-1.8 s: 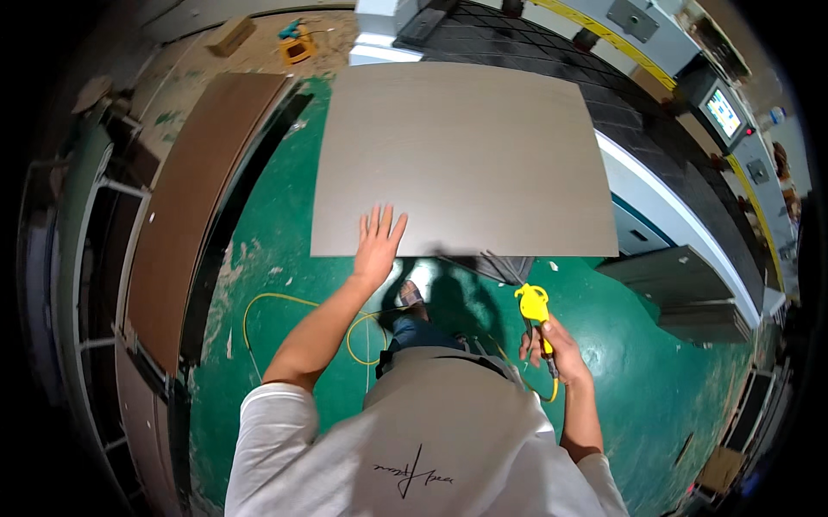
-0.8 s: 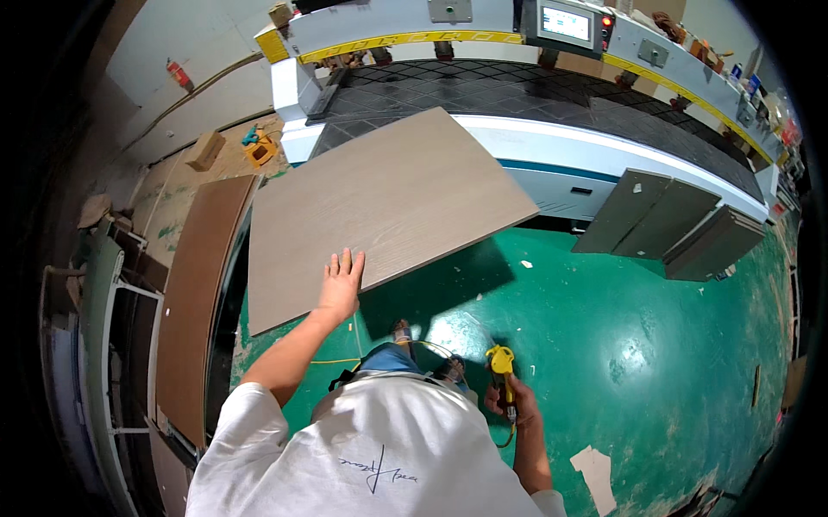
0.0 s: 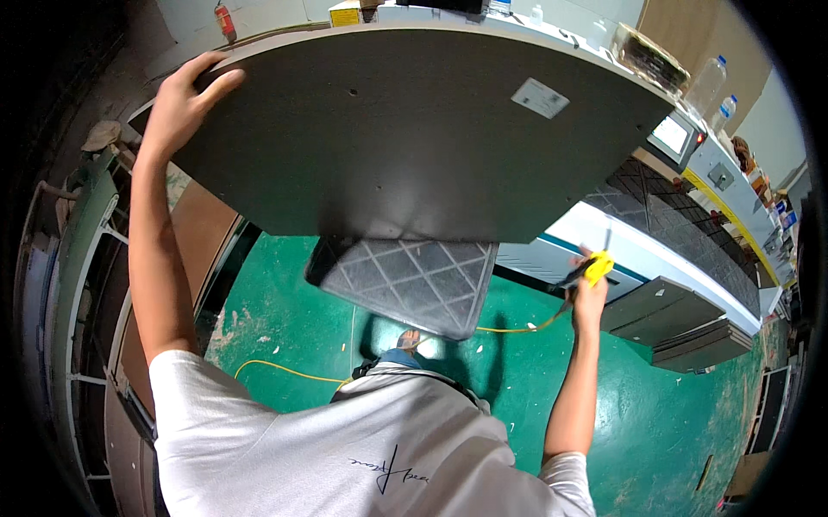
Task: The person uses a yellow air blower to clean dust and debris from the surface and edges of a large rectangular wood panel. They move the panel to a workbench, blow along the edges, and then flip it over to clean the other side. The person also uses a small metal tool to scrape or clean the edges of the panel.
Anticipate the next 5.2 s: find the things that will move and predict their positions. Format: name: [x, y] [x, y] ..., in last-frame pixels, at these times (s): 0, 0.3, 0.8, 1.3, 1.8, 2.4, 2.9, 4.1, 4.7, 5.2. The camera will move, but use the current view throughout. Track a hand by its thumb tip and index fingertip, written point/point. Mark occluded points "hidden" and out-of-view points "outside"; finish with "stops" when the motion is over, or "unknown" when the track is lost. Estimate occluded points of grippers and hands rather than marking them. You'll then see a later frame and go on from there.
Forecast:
large grey-brown wood panel: [408, 140] [412, 121] [402, 160] [400, 243] [405, 251] [463, 214] [477, 182] [473, 164] [459, 167] [450, 180]
yellow air blow gun with hose: [595, 269] [599, 201] [566, 210] [534, 258] [528, 280] [523, 257] [539, 284] [565, 142] [494, 111] [452, 130]
left hand: [238, 75]/[226, 67] [163, 120]/[140, 115] [246, 176]/[257, 186] [278, 235]/[274, 255] [276, 269]/[279, 291] [399, 315]/[364, 295] [473, 286]/[450, 244] [471, 260]/[456, 225] [473, 259]/[458, 230] [473, 261]/[456, 232]
right hand: [580, 265]/[583, 250] [583, 188]/[579, 205] [554, 199]/[547, 214] [528, 262]/[531, 269] [521, 284]/[528, 281] [517, 267]/[528, 254] [533, 295]/[532, 297] [564, 142]/[555, 145] [488, 116]/[490, 125] [448, 141]/[455, 150]

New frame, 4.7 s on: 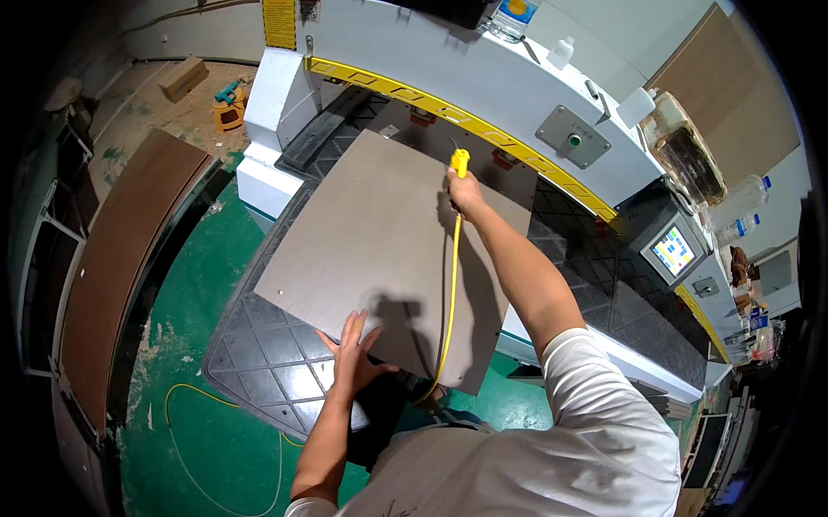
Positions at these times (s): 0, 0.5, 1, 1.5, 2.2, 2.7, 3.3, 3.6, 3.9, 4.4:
large grey-brown wood panel: [395, 246] [380, 261] [396, 254] [409, 261] [413, 251] [421, 249] [429, 251] [431, 253] [435, 253] [428, 249]
yellow air blow gun with hose: [459, 163] [393, 196] [423, 352] [506, 390] [576, 196] [531, 251] [601, 386] [647, 439] [529, 444] [489, 425]
left hand: [394, 371]/[380, 333] [393, 368]/[378, 329] [390, 364]/[368, 320] [393, 362]/[363, 309] [390, 364]/[362, 309] [395, 366]/[369, 313] [386, 360]/[362, 311] stops
right hand: [449, 169]/[450, 181] [384, 211]/[392, 224] [432, 377]/[436, 370] [511, 410]/[511, 402] [558, 208]/[558, 201] [521, 277]/[512, 273] [595, 386]/[588, 386] [643, 435]/[638, 434] [525, 465]/[514, 456] [494, 442]/[470, 432]

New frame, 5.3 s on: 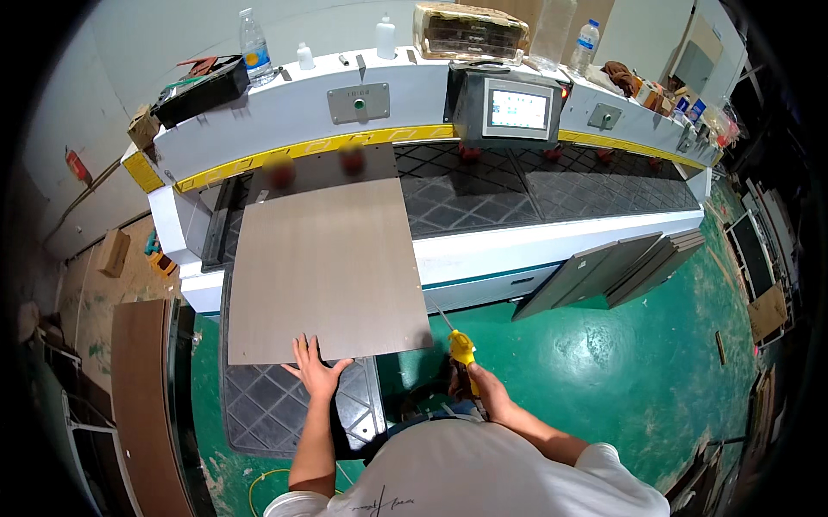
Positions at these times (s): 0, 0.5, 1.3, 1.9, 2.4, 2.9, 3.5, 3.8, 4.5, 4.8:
yellow air blow gun with hose: [462, 349] [459, 350] [459, 351] [457, 355] [467, 348] [461, 352] [461, 358] [455, 363] stops
right hand: [474, 364]/[453, 369] [471, 365]/[450, 367] [472, 366]/[451, 368] [470, 368]/[450, 372] [477, 362]/[457, 362] [473, 366]/[453, 369] [478, 364]/[468, 387] [472, 370]/[466, 393] [471, 371]/[458, 388] [471, 371]/[462, 394]

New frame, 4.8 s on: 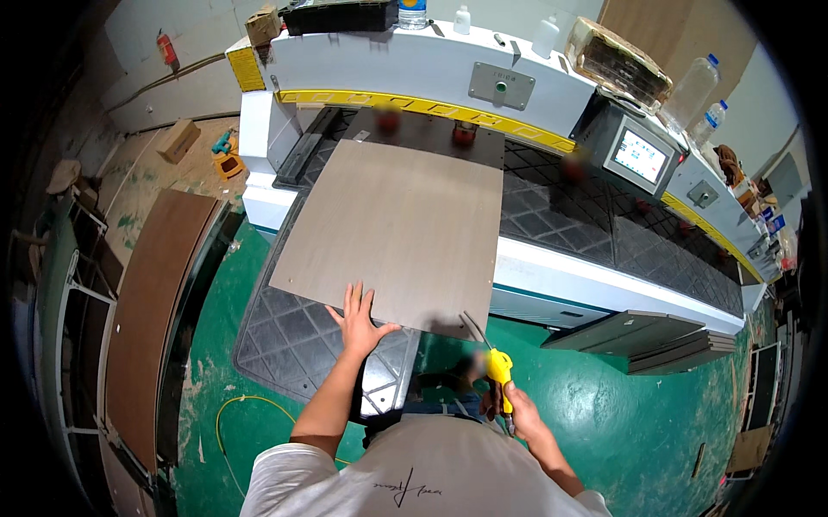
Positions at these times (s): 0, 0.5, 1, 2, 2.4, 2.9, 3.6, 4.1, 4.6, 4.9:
large grey-brown wood panel: [396, 225] [403, 223] [404, 223] [411, 233] [367, 289] [343, 333] [326, 325] [336, 317] [355, 352] [364, 380]
yellow air blow gun with hose: [498, 367] [532, 354] [544, 379] [515, 401] [549, 323] [515, 338] [461, 273] [496, 306] [471, 375] [457, 423]
left hand: [399, 328]/[370, 292] [398, 328]/[368, 291] [423, 362]/[421, 334] [404, 327]/[417, 328] [311, 429]/[324, 423] [259, 468]/[272, 469] [206, 382]/[214, 396] [228, 409]/[220, 423] [417, 442]/[423, 442] [401, 495]/[407, 493]
right hand: [512, 380]/[492, 399] [537, 370]/[515, 364] [556, 392]/[526, 390] [531, 403]/[507, 414] [552, 340]/[543, 355] [521, 348]/[517, 365] [460, 281]/[454, 296] [477, 319]/[478, 319] [465, 396]/[468, 401] [463, 432]/[463, 432]

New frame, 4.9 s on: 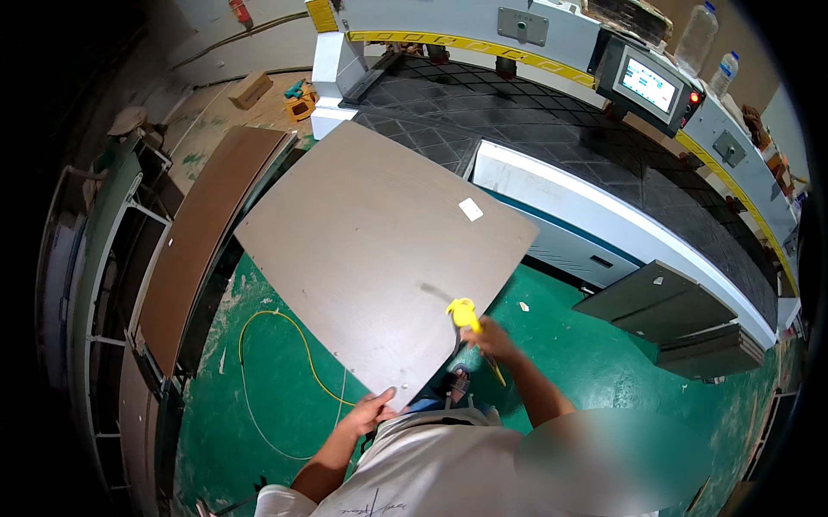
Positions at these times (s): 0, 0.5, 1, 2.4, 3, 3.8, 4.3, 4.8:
large grey-brown wood panel: [386, 252] [370, 260] [414, 220] [440, 124] stops
yellow air blow gun with hose: [464, 315] [535, 298] [513, 357] [540, 241] [539, 84] [516, 57] [431, 181] [442, 172]
left hand: [391, 390]/[399, 395] [306, 387]/[320, 390] [296, 300]/[287, 308] [432, 216]/[417, 182] [428, 216]/[416, 182] [428, 215]/[416, 188] [426, 215]/[417, 188] [422, 213]/[386, 180]
right hand: [468, 325]/[469, 329] [521, 312]/[519, 319] [499, 367]/[500, 376] [526, 253]/[530, 263] [536, 104]/[534, 95] [500, 76]/[506, 69] [438, 186]/[435, 195] [447, 179]/[446, 188]

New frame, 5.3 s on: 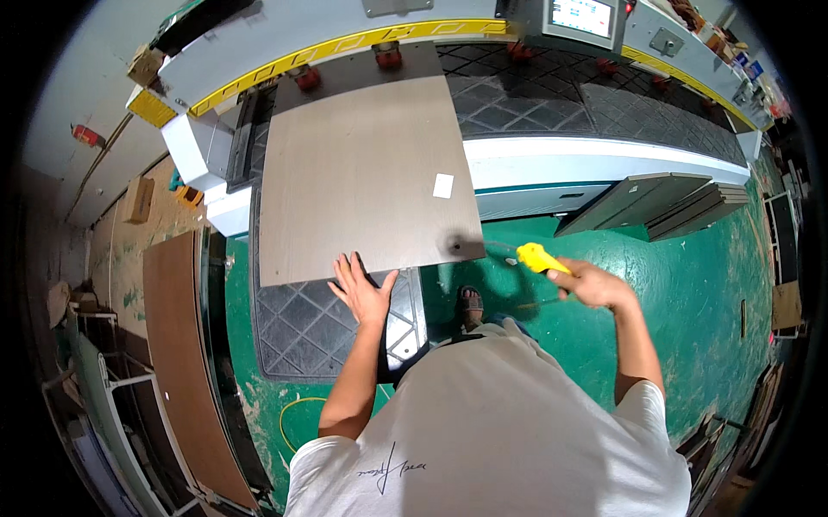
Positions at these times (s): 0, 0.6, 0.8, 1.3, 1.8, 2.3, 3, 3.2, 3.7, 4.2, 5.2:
yellow air blow gun with hose: [537, 258] [584, 206] [664, 212] [561, 233] [477, 262] [512, 243] [491, 251] [491, 251] [493, 249] [483, 257] [476, 261]
right hand: [547, 272]/[550, 276] [583, 224]/[574, 231] [657, 215]/[647, 220] [564, 260]/[546, 247] [494, 268]/[470, 276] [523, 256]/[500, 270] [498, 269]/[488, 281] [498, 267]/[489, 279] [498, 267]/[488, 275] [492, 273]/[485, 284] [486, 277]/[480, 289]

